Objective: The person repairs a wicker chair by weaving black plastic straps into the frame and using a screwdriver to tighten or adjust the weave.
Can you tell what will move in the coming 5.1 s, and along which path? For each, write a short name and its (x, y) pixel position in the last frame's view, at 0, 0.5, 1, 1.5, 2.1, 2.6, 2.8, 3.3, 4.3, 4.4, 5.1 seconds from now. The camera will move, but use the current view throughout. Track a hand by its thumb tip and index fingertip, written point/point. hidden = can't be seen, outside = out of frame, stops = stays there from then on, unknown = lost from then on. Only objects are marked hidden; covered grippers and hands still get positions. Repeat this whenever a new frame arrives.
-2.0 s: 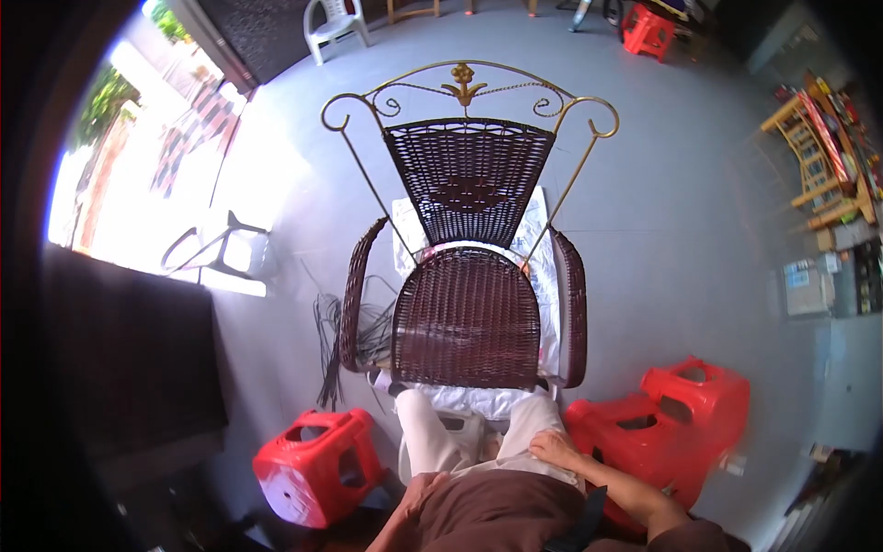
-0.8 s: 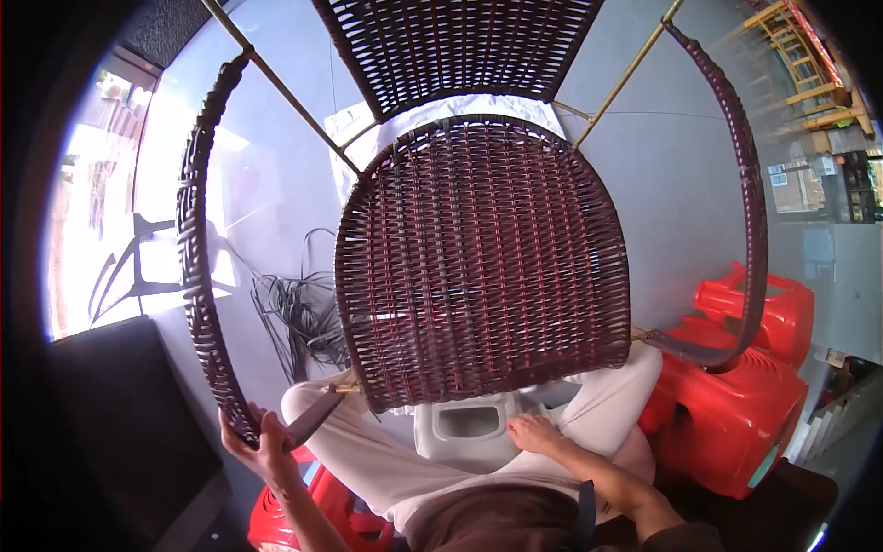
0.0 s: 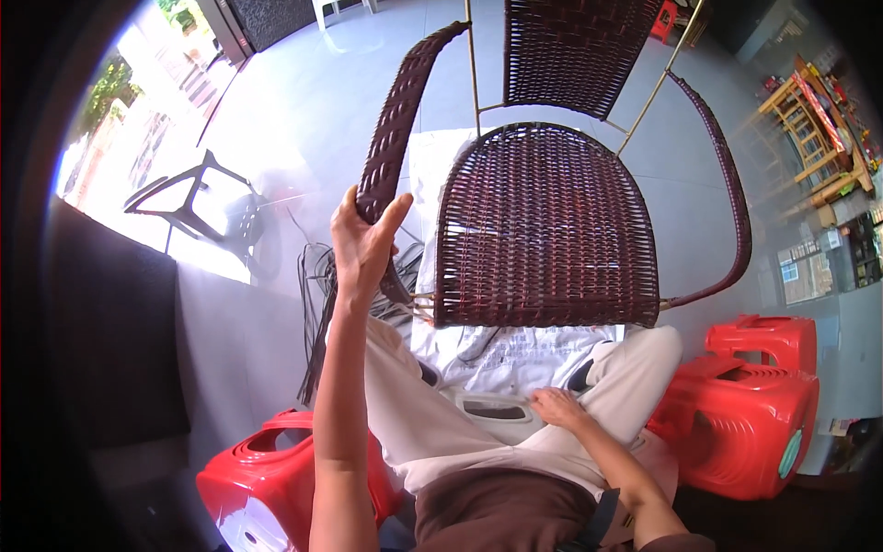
dark brown wicker chair: (549, 200) (544, 206) (567, 187) (574, 201) (566, 190) (543, 204) stops
black plastic strap: hidden hidden (396, 301) (406, 310) (286, 311) (220, 273) (347, 380) (503, 392) (529, 398) (536, 380) (565, 336)
left hand: (407, 195)/(384, 206) (366, 194)/(390, 205) (378, 308)/(379, 309) (388, 320)/(389, 314) (249, 325)/(258, 324) (202, 287)/(234, 290) (346, 350)/(369, 369) (423, 382)/(424, 384) (531, 371)/(526, 372) (531, 371)/(530, 370) (482, 326)/(482, 300)
right hand: (532, 404)/(536, 400) (522, 380)/(524, 376) (497, 323)/(517, 282) (504, 329)/(527, 289) (493, 321)/(512, 282) (492, 327)/(500, 293) (465, 359)/(469, 286) (568, 405)/(564, 400) (532, 410)/(520, 396) (532, 400)/(521, 405) (599, 326)/(608, 319)

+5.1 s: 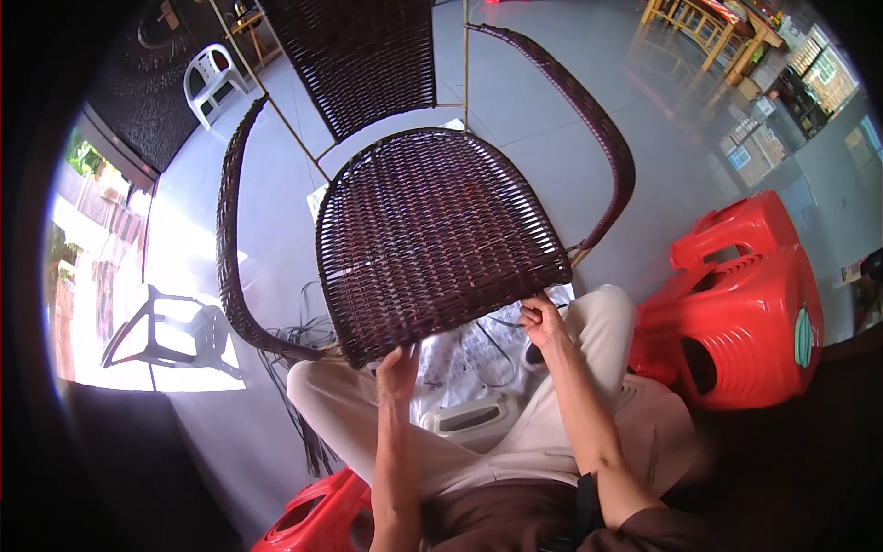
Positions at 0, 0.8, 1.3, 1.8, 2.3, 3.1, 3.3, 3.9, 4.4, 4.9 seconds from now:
dark brown wicker chair: (430, 218) (426, 214) (433, 218) (432, 211) (443, 222) (435, 229) (403, 237) (420, 243) (433, 270) (463, 271)
left hand: (403, 353)/(395, 328) (336, 354)/(308, 343) (322, 349)/(311, 351) (334, 351)/(329, 356) (361, 376)/(352, 383) (276, 381)/(284, 357) (245, 354)/(271, 337) (240, 342)/(258, 353) (226, 362)/(246, 377) (215, 373)/(226, 374)
right hand: (522, 304)/(530, 292) (571, 267)/(585, 246) (565, 254)/(577, 249) (601, 245)/(609, 233) (610, 256)/(616, 254) (653, 164)/(651, 164) (620, 150)/(621, 130) (612, 150)/(622, 146) (652, 178)/(657, 174) (615, 166)/(629, 163)

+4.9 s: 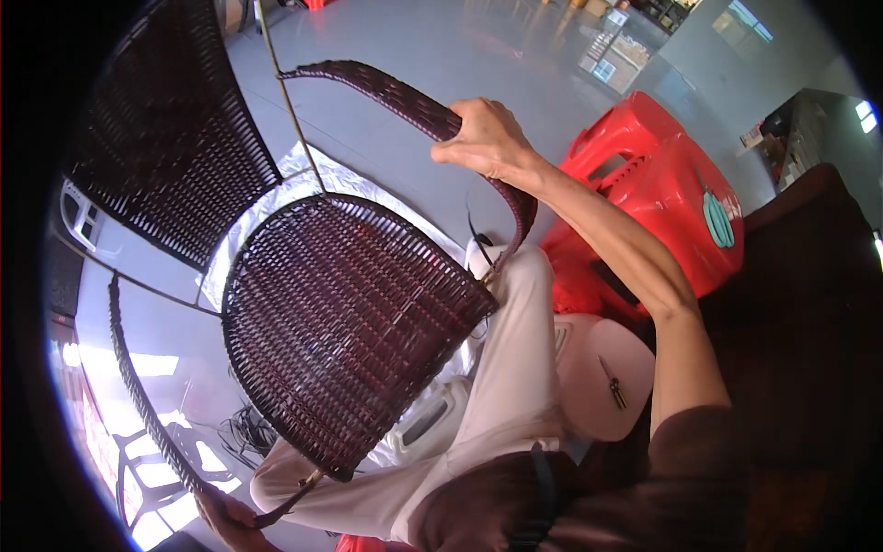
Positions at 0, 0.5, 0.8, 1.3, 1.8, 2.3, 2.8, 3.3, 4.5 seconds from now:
dark brown wicker chair: (338, 310) (328, 278) (297, 282) (260, 311) (282, 275) (349, 253) (342, 253) (357, 231) (314, 235)
black plastic strap: hidden hidden hidden hidden (301, 438) (337, 386) (369, 335) hidden (461, 300)
red plastic stool: (621, 142) (621, 142) (621, 142) (621, 142) (621, 142) (621, 142) (621, 142) (622, 143) (470, 112)
left hand: (199, 490)/(207, 486) (207, 503)/(232, 515) (206, 474)/(225, 480) (204, 464)/(223, 470) (406, 467)/(318, 408) (358, 399)/(385, 424) (387, 338)/(386, 338) (399, 339)/(392, 339) (444, 310)/(439, 318)
right hand: (441, 151)/(458, 140) (426, 157)/(444, 139) (443, 138)/(454, 123) (424, 123)/(444, 111) (314, 439)/(328, 444) (533, 154)/(502, 161) (573, 167)/(568, 176) (629, 158)/(628, 168) (535, 78)/(526, 86)

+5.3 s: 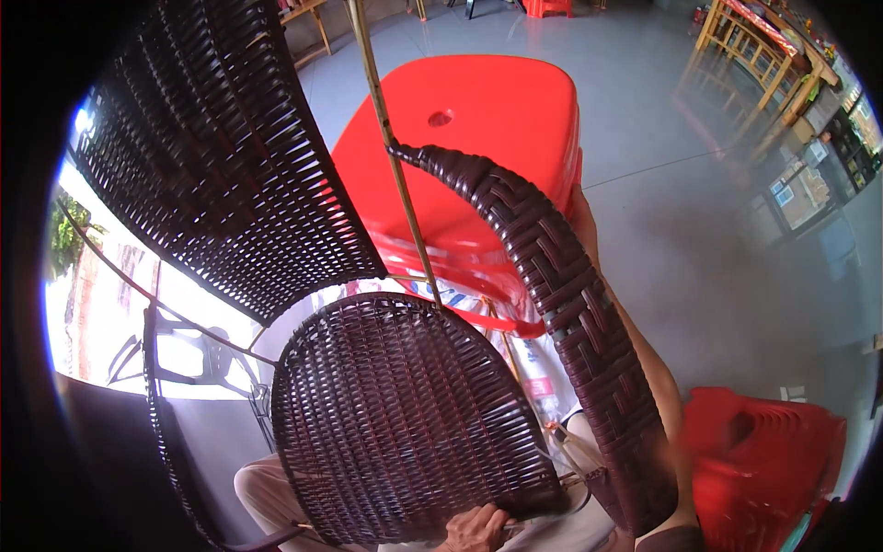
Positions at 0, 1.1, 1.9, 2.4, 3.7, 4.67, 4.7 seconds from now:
dark brown wicker chair: (400, 386) (392, 392) (404, 391) (409, 384) (412, 387) (382, 371) (385, 369)
black plastic strap: (531, 517) (539, 507) (230, 526) (291, 388) (287, 386) (272, 397) (274, 394)
red plastic stool: (462, 186) (428, 207) (428, 207) (428, 207) (428, 207) (428, 207) (446, 201)
left hand: (512, 518)/(505, 517) (524, 508)/(513, 509) (206, 502)/(219, 505) (295, 400)/(316, 412) (289, 401)/(304, 419) (280, 405)/(293, 422) (280, 405)/(294, 422)
right hand: (590, 176)/(552, 167) (614, 374)/(601, 363) (367, 339)/(373, 304) (404, 229)/(401, 219) (394, 254)/(404, 247) (546, 146)/(538, 160) (549, 145)/(536, 155)

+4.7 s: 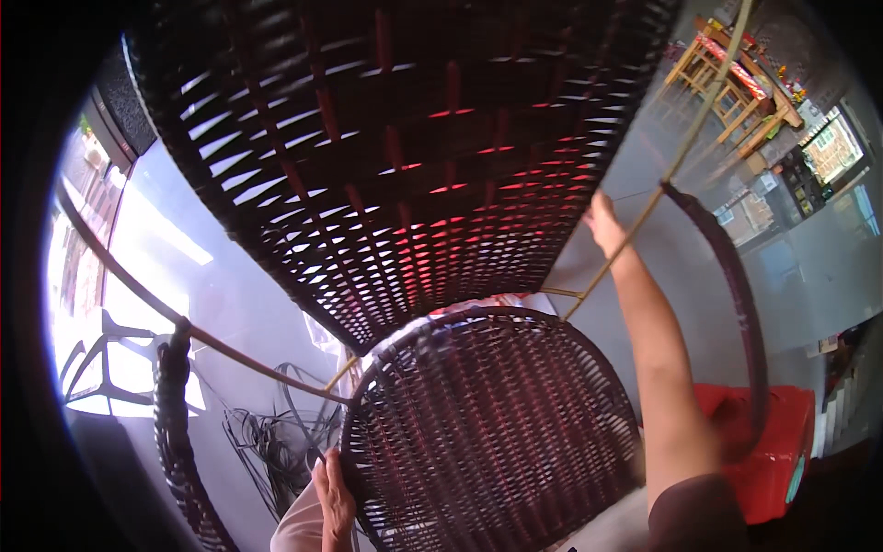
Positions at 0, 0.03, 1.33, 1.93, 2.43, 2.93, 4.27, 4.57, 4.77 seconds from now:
dark brown wicker chair: (486, 393) (489, 391) (467, 387) (472, 394) (485, 414) (492, 403) (490, 409) (498, 411) (483, 421)
black plastic strap: (312, 442) (315, 438) (321, 440) (312, 452) (302, 449) hidden hidden hidden (206, 498)
red plastic stool: (476, 214) (483, 214) (383, 196) (375, 236) (371, 232) (371, 232) (356, 226) (377, 260) (377, 260)
left hand: (329, 451)/(344, 468) (330, 452)/(346, 468) (336, 454)/(359, 463) (335, 448)/(353, 465) (313, 455)/(336, 453) (281, 405)/(295, 398) (339, 295)/(351, 274) (282, 367)/(291, 353) (230, 500)/(232, 480)
right hand: (593, 176)/(577, 186) (596, 176)/(575, 182) (581, 207)/(564, 210) (544, 213)/(527, 211) (596, 290)/(591, 285) (543, 455)/(558, 426) (550, 468)/(561, 434) (537, 463)/(552, 430) (547, 469)/(558, 441)

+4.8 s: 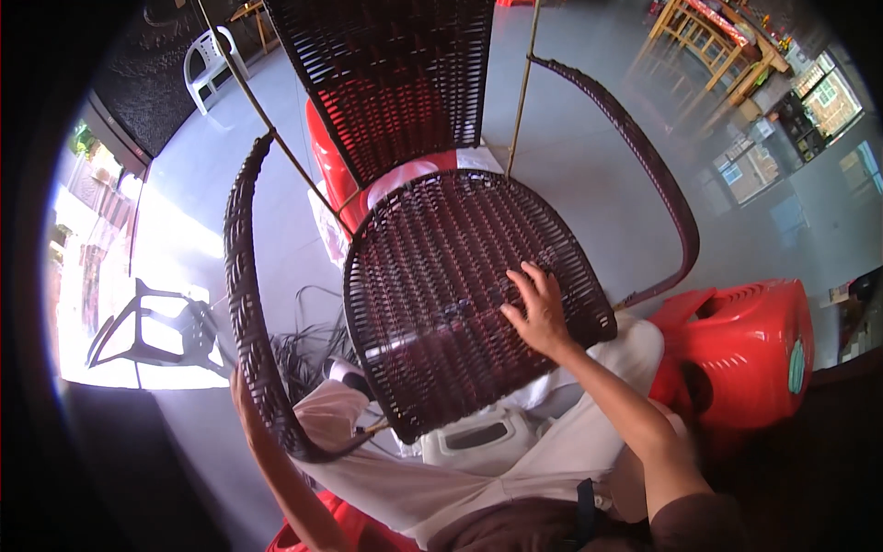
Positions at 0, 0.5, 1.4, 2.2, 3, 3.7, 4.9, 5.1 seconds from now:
dark brown wicker chair: (462, 273) (473, 277) (460, 260) (455, 258) (452, 251) (453, 265) (462, 287) (462, 287)
black plastic strap: (228, 366) (321, 477) (355, 430) (278, 324) (287, 362) (290, 402) (497, 434) (550, 468)
left hand: (249, 362)/(254, 350) (351, 457)/(345, 434) (342, 420)/(347, 423) (247, 350)/(270, 378) (291, 388)/(313, 399) (294, 419)/(320, 431) (514, 460)/(532, 479) (576, 471)/(580, 498)
right hand: (515, 304)/(520, 276) (639, 314)/(646, 305) (635, 268)/(647, 257) (642, 197)/(646, 192) (625, 286)/(627, 285) (624, 307)/(633, 311) (555, 417)/(551, 378) (526, 438)/(500, 412)

